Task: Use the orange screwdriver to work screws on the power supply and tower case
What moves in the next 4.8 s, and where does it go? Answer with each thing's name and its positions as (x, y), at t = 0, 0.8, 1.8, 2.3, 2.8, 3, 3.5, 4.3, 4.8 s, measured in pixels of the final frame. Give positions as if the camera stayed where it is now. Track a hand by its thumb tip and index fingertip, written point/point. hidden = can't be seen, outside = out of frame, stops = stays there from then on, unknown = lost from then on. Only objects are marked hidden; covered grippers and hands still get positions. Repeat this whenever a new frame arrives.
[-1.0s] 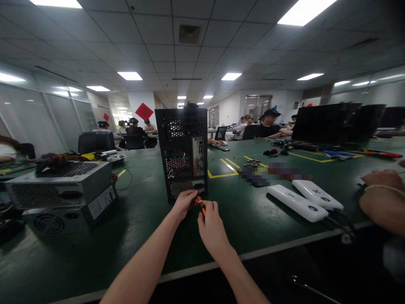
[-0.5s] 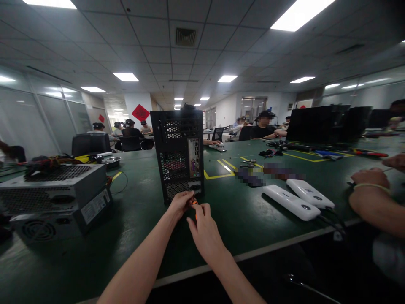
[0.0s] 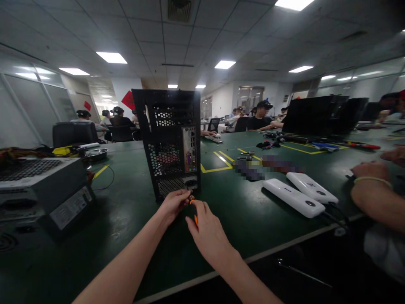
right hand: (193, 218)/(191, 204) (190, 220)/(189, 216) stops

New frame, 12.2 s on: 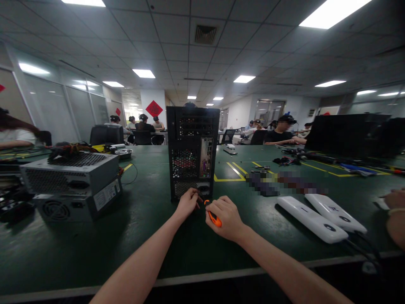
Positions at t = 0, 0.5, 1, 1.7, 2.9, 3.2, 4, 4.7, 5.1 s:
orange and black screwdriver: (208, 208) (202, 213) (208, 207) (207, 207) (205, 212) (202, 214) (205, 212) (204, 209) (203, 205)
right hand: (208, 213)/(208, 213) (203, 222)/(201, 220) (208, 211)/(207, 209) (207, 212)/(206, 212) (204, 220)/(202, 217) (199, 233)/(200, 221) (204, 223)/(203, 217) (200, 218)/(201, 210) (201, 213)/(201, 212)

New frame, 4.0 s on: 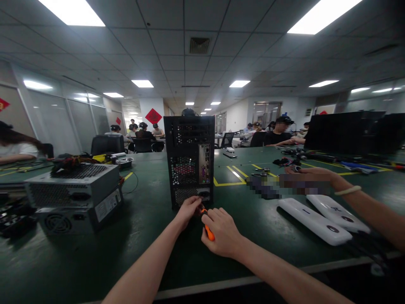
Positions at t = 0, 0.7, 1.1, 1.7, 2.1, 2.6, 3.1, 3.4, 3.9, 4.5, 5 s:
right hand: (205, 230)/(204, 224) (200, 225)/(202, 217) (201, 220)/(201, 219) (204, 230)/(203, 223) (206, 226)/(206, 222) (205, 229)/(204, 225) (204, 228)/(205, 222) (206, 230)/(204, 227) (208, 227)/(205, 223) (206, 222)/(205, 216) (206, 223)/(206, 222)

